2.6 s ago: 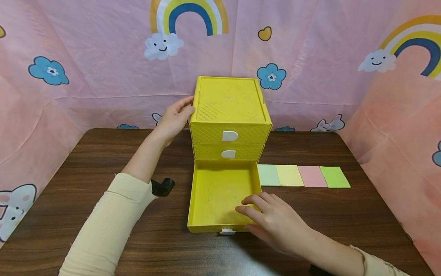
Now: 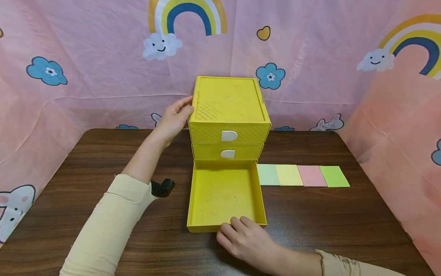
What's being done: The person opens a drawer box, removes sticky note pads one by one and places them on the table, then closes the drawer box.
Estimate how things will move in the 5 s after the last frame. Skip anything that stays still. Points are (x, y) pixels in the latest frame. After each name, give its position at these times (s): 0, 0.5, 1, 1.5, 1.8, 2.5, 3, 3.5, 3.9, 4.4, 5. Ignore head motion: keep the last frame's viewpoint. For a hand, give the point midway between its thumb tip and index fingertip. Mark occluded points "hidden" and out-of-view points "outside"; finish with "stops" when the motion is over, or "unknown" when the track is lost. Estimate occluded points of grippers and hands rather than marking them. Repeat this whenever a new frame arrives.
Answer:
yellow plastic drawer: (226, 198) (226, 198) (226, 194) (225, 190) (225, 187) (225, 183) (225, 178) (223, 175) (222, 173) (222, 170) (221, 168)
right hand: (219, 230) (219, 230) (221, 224) (221, 215) (221, 209) (221, 200) (221, 191) (218, 183) (218, 177) (217, 172) (217, 169)

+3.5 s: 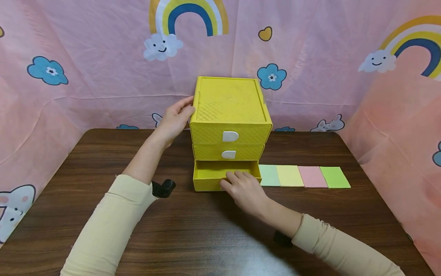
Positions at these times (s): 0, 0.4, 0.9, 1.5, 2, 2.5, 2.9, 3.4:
right hand: (219, 184) (219, 178) (218, 173) (218, 170) (219, 168) (220, 167) (220, 167) (223, 168)

